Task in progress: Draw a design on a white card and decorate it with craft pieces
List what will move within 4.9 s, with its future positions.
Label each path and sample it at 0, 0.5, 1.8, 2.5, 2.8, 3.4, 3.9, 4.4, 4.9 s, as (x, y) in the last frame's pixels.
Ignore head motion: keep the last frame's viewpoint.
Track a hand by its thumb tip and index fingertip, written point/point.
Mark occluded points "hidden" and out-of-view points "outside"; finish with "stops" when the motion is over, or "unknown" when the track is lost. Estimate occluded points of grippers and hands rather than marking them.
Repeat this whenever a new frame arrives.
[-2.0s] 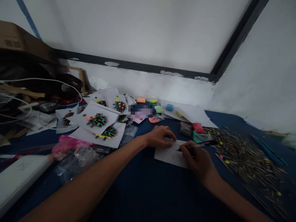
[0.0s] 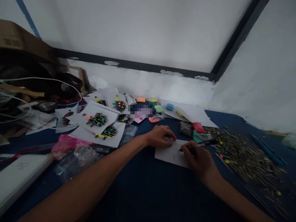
pen with black cap: (198, 146) (202, 144) (200, 145) (202, 144) (203, 143) (202, 144) (202, 144) (202, 143) (205, 142)
right hand: (182, 146)/(183, 154) (185, 145)/(185, 151) (183, 146)/(183, 151) (185, 144)/(185, 153) (186, 145)/(186, 151) (185, 145)/(185, 150) (184, 145)/(185, 151) (185, 145)/(185, 152) (188, 144)/(189, 151)

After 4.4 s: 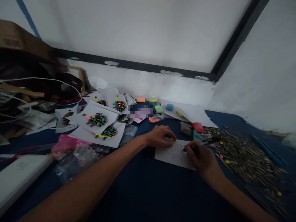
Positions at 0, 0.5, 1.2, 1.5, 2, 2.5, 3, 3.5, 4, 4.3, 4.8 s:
pen with black cap: (202, 144) (205, 142) (203, 144) (203, 144) (203, 144) (206, 142) (208, 141) (207, 143) (206, 142) (207, 145) (205, 146)
left hand: (172, 144)/(176, 141) (172, 144)/(177, 141) (172, 144)/(176, 141) (172, 144)/(177, 141) (172, 144)/(177, 141) (172, 144)/(177, 141) (171, 143)/(176, 142) (179, 155)/(181, 144) (181, 163)/(185, 147) (183, 164)/(186, 146) (182, 164)/(187, 146)
right hand: (185, 145)/(186, 152) (188, 144)/(189, 151) (186, 145)/(187, 151) (187, 145)/(188, 152) (186, 145)/(187, 151) (188, 144)/(189, 152) (190, 142)/(193, 150) (188, 143)/(189, 152) (189, 143)/(190, 151) (190, 144)/(191, 153) (188, 146)/(187, 151)

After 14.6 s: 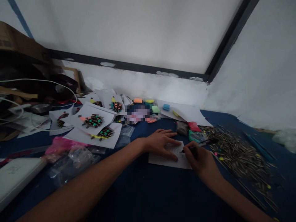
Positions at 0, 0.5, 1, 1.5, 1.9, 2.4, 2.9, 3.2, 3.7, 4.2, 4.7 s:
pen with black cap: (200, 146) (202, 146) (204, 147) (204, 147) (204, 147) (198, 151) (194, 150) stops
right hand: (183, 147)/(185, 154) (185, 146)/(187, 154) (185, 146)/(186, 153) (185, 146)/(186, 152) (185, 146)/(186, 152) (179, 151)/(178, 156) (177, 151)/(176, 157) (176, 152)/(175, 155) (176, 151)/(175, 156) stops

